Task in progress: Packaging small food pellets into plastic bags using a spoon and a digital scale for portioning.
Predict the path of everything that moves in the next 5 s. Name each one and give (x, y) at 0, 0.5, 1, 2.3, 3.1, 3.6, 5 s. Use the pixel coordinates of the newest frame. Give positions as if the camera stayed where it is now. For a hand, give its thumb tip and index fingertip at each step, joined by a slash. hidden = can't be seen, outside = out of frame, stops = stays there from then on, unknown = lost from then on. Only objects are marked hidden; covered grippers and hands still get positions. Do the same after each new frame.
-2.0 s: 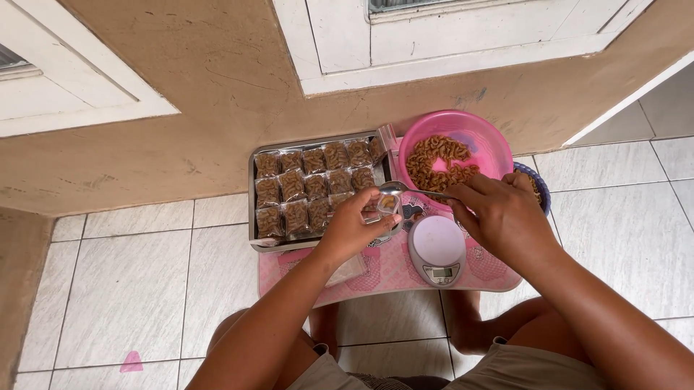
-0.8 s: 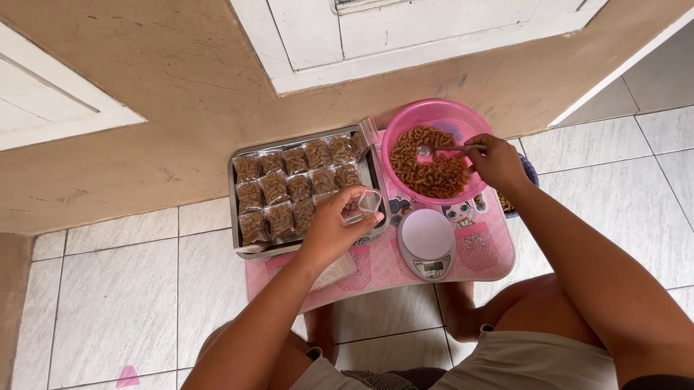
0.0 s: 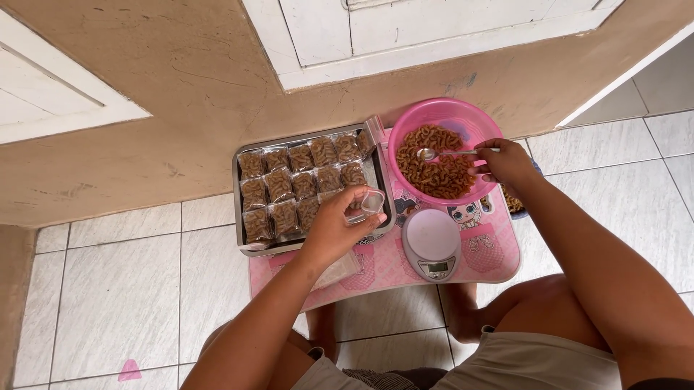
long metal spoon: (458, 153) (449, 151) (451, 147) (468, 144) (461, 147) (448, 156) (456, 152)
right hand: (479, 152)/(476, 150) (468, 153)/(465, 150) (476, 148)/(472, 145) (490, 139)/(484, 139) (487, 138)/(482, 141) (482, 142)/(473, 144) (479, 147)/(472, 148)

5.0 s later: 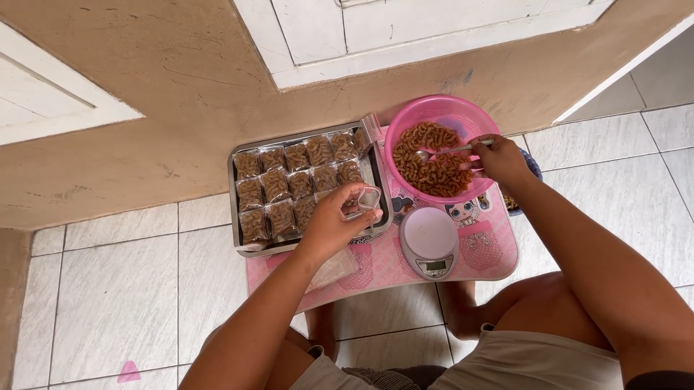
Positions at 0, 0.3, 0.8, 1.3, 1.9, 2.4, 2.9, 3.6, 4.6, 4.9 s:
long metal spoon: (453, 149) (452, 149) (447, 146) (420, 172) (453, 148) (451, 148) (458, 145) (432, 161) (449, 149) (451, 147)
right hand: (476, 145)/(469, 146) (477, 142)/(472, 143) (482, 130)/(472, 134) (451, 168)/(444, 167) (472, 144)/(467, 146) (472, 143)/(467, 145) (484, 135)/(479, 137) (469, 143)/(459, 145) (468, 143)/(462, 144) (476, 141)/(469, 143)

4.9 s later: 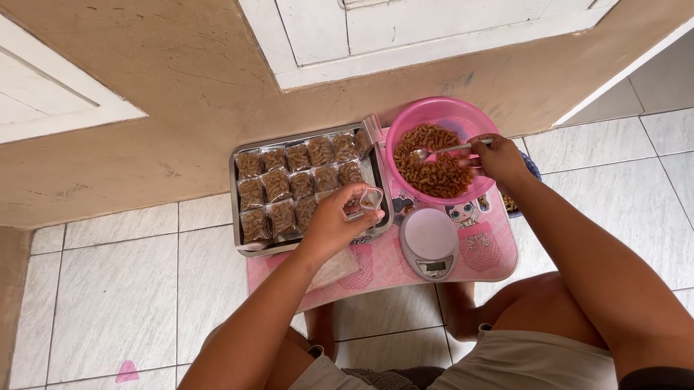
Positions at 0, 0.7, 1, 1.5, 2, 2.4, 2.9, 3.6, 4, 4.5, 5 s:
long metal spoon: (451, 148) (444, 147) (424, 168) (455, 135) (452, 147) (455, 151) (456, 141) (421, 172) (458, 141) (448, 150) (445, 153)
right hand: (476, 143)/(470, 144) (476, 133)/(468, 136) (459, 154)/(448, 156) (487, 129)/(479, 130) (473, 140)/(467, 142) (478, 143)/(473, 145) (488, 129)/(481, 131) (451, 166)/(442, 165) (482, 135)/(476, 136) (465, 144)/(461, 146) (469, 145)/(467, 145)

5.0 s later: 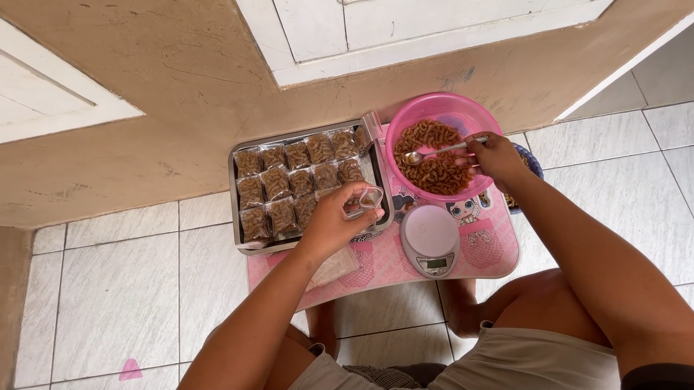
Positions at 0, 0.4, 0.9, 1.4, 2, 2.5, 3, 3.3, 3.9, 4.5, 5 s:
long metal spoon: (445, 149) (450, 143) (445, 156) (413, 184) (461, 144) (454, 147) (457, 138) (450, 141) (429, 157) (458, 144) (451, 147)
right hand: (469, 141)/(467, 141) (477, 132)/(473, 134) (476, 134)/(469, 137) (442, 184)/(431, 175) (484, 133)/(479, 136) (478, 140)/(472, 142) (486, 127)/(480, 129) (486, 125)/(476, 129) (462, 152)/(453, 151) (481, 136)/(476, 138) (475, 141)/(469, 143)

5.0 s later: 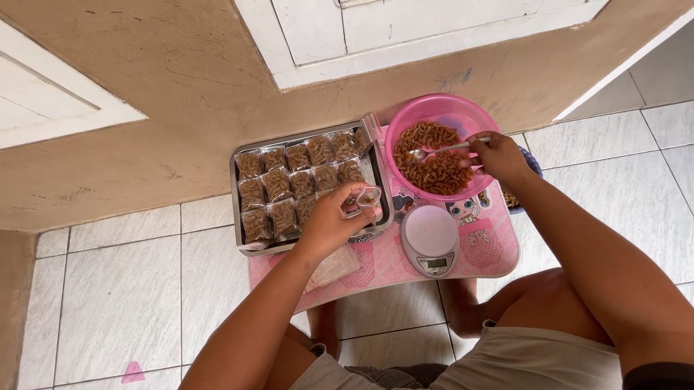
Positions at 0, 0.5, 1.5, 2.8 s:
long metal spoon: (449, 147) (459, 139) (445, 134) (445, 151)
right hand: (473, 141)/(467, 143) (488, 129)/(482, 131) (482, 131)/(473, 129) (470, 142)/(466, 143)

